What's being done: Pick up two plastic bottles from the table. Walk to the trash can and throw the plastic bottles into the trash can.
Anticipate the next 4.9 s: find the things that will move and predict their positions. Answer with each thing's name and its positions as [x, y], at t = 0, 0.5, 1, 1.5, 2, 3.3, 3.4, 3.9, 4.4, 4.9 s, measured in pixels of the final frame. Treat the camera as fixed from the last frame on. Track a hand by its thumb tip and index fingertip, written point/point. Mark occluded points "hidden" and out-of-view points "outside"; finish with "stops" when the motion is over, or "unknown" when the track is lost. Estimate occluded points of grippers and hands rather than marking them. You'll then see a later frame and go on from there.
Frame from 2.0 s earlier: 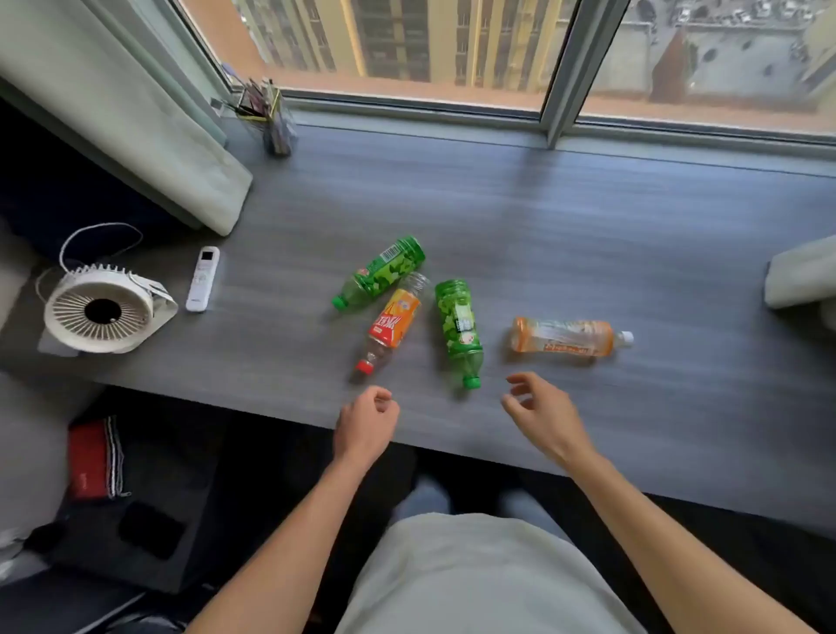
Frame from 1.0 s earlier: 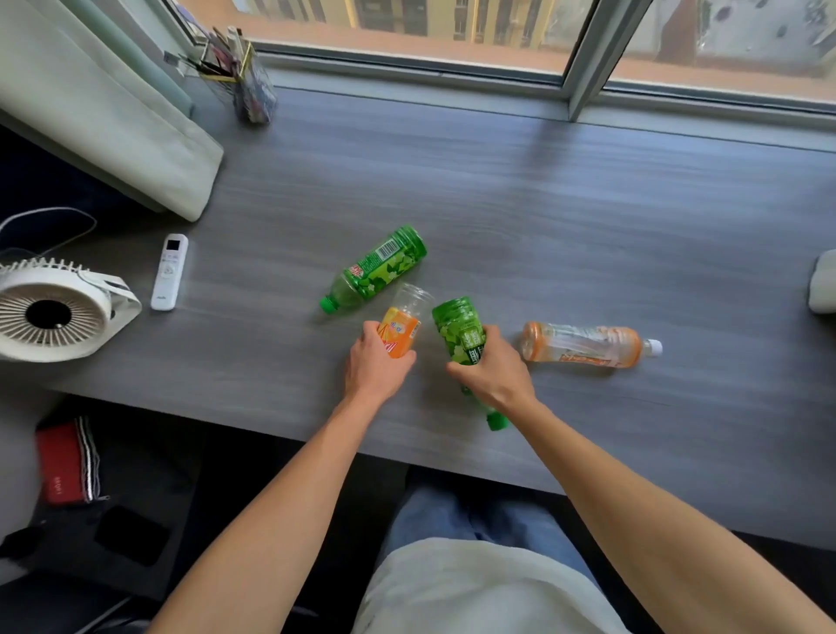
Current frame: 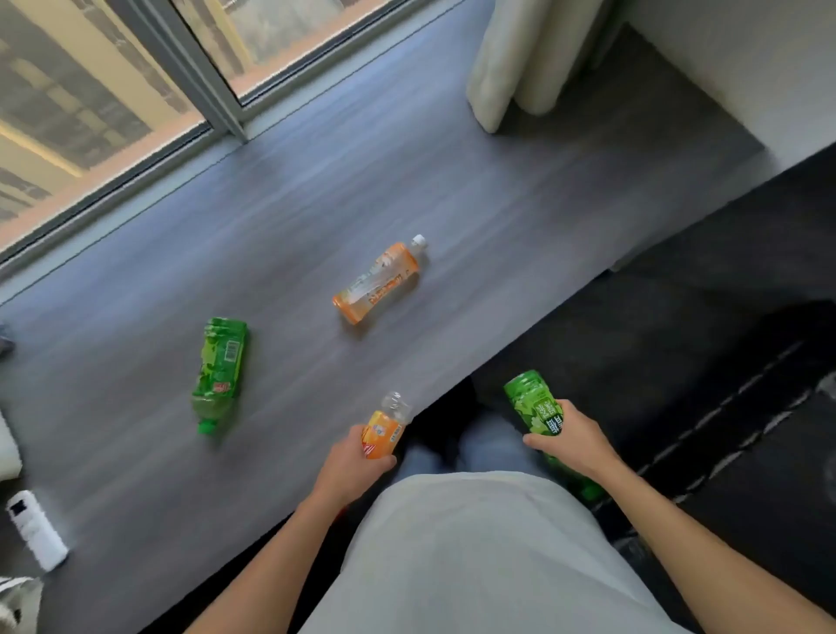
orange-label bottle with red cap: [379, 438] [538, 378] [596, 355] [726, 267] outside outside outside outside outside outside
green plastic bottle: [549, 426] [643, 593] [803, 505] outside outside outside outside outside outside outside
left hand: [394, 458]/[376, 441] [538, 401]/[527, 375] [592, 373]/[574, 350] [717, 289]/[705, 284] outside outside outside outside outside outside
right hand: [525, 439]/[544, 413] [620, 595]/[623, 586] [766, 483]/[766, 492] outside outside outside outside outside outside outside

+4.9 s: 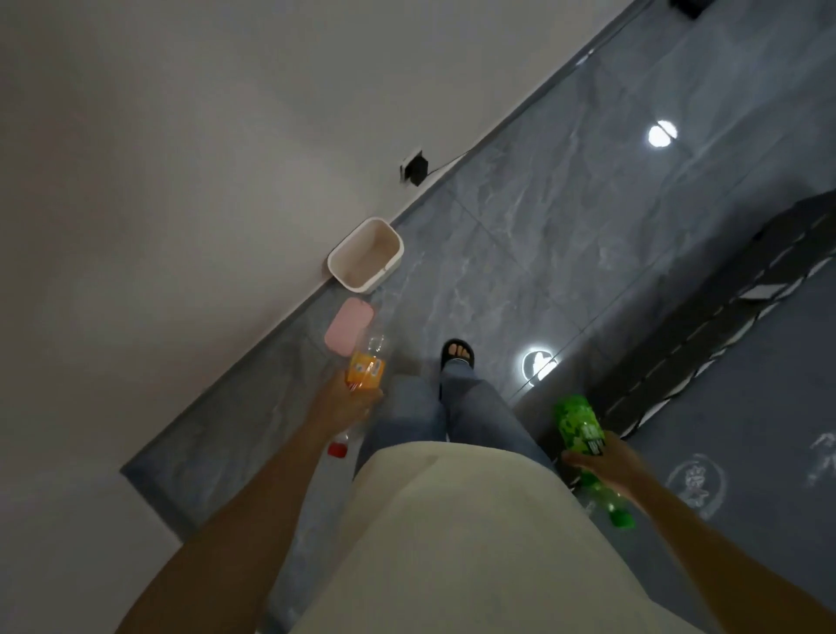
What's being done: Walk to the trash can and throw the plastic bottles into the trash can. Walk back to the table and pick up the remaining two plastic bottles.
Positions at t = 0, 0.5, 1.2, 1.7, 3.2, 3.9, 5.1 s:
orange-label bottle with red cap: [362, 384] [339, 438] [330, 308] [347, 285] [378, 261] [373, 266] [373, 266]
green plastic bottle: [593, 454] [495, 302] [408, 254] [367, 254] hidden [361, 263] [361, 263]
left hand: [379, 395]/[371, 391] [361, 438]/[341, 442] [344, 305]/[333, 311] [357, 283]/[349, 284] [381, 267]/[374, 262] [370, 289]/[374, 293] [454, 472]/[468, 468]
right hand: [562, 462]/[584, 454] [473, 317]/[493, 297] [400, 274]/[407, 247] [368, 266]/[358, 251] [399, 270]/[386, 267] [409, 273]/[413, 276] [420, 270]/[435, 269]

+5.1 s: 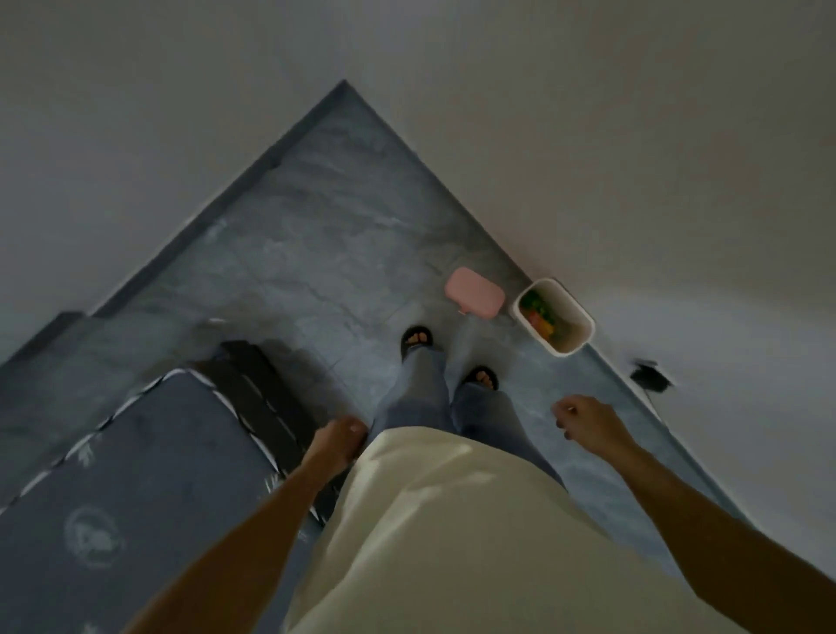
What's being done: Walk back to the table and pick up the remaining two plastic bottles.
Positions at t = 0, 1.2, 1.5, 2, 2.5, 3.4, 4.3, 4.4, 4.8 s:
left hand: [355, 432]/[358, 444] [163, 323]/[173, 323] [169, 360]/[179, 359] [81, 365]/[73, 361] outside outside outside outside outside
right hand: [559, 409]/[559, 424] [315, 207]/[325, 215] [167, 176]/[177, 181] [43, 206]/[61, 207] outside outside outside outside outside

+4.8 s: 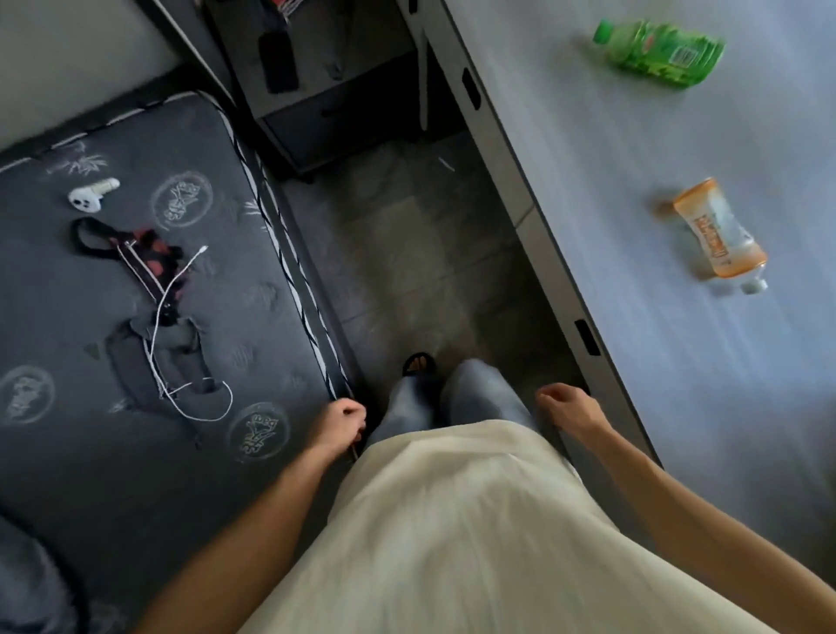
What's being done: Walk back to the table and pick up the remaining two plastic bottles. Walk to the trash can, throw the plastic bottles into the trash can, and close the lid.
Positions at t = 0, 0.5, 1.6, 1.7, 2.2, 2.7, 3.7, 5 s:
green plastic bottle: [662, 54] [662, 54] [662, 54] [662, 54] [663, 58] [601, 75] [567, 205] [633, 529]
clear orange bottle with white cap: [720, 234] [720, 234] [720, 234] [720, 234] [720, 238] [657, 221] [392, 305] [437, 573]
left hand: [360, 420]/[367, 425] [398, 250]/[401, 258] [586, 55]/[587, 62] [632, 38]/[637, 40] [666, 73]/[685, 29] [608, 84]/[614, 64] [558, 208]/[582, 209] [618, 552]/[644, 549]
right hand: [540, 398]/[535, 399] [559, 350]/[552, 353] [648, 213]/[669, 210] [680, 206]/[722, 196] [690, 220]/[729, 206] [663, 181]/[673, 212] [427, 294]/[406, 309] [474, 586]/[450, 571]

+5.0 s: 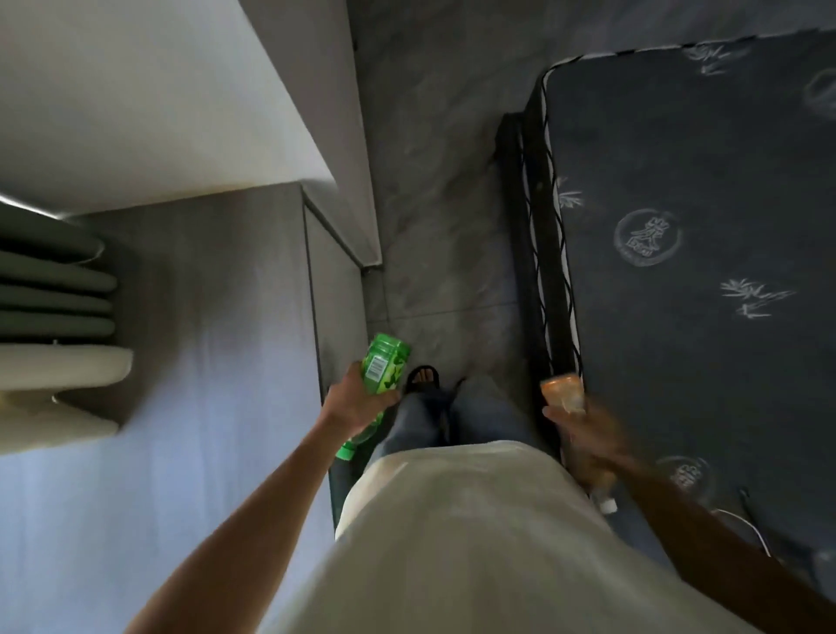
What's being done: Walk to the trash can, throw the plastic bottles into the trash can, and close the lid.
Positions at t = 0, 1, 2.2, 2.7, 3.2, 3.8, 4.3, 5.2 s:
green plastic bottle: [372, 388] [374, 234] outside outside outside outside outside outside
clear orange bottle with white cap: [579, 437] [567, 108] outside outside outside outside outside outside
left hand: [399, 395]/[369, 370] [399, 222]/[372, 227] outside outside outside outside outside outside
right hand: [544, 407]/[561, 420] [535, 83]/[555, 99] outside outside outside outside outside outside

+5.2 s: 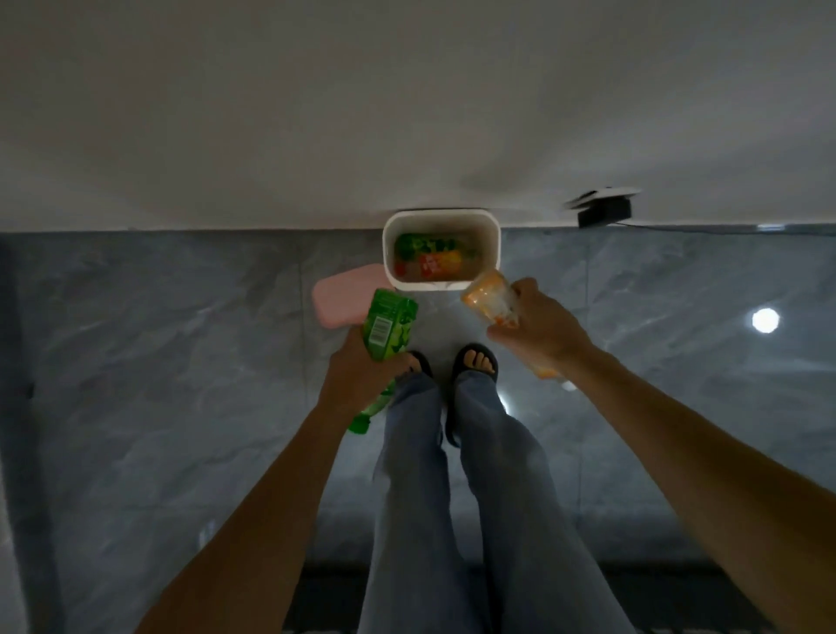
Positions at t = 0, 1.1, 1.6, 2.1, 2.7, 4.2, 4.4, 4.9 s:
green plastic bottle: [383, 350] [420, 259] [441, 257] [414, 270] [414, 270] [414, 270] hidden hidden
clear orange bottle with white cap: [516, 327] [444, 240] [444, 240] [444, 240] [444, 240] [444, 240] hidden hidden
pink trash can lid: [350, 295] [350, 295] [350, 295] [350, 295] [353, 296] [461, 254] [450, 247] [446, 247]
left hand: [409, 356]/[379, 335] [436, 276]/[417, 249] [449, 276]/[453, 238] [411, 287]/[414, 275] [347, 332]/[347, 319] [451, 289]/[459, 249] [439, 289]/[446, 259] [439, 285]/[444, 257]
right hand: [489, 331]/[510, 303] [445, 270]/[445, 260] [463, 288]/[451, 278] [451, 295]/[440, 276] [383, 319]/[372, 307] [452, 291]/[452, 297] [449, 291]/[443, 285] [438, 288]/[438, 284]

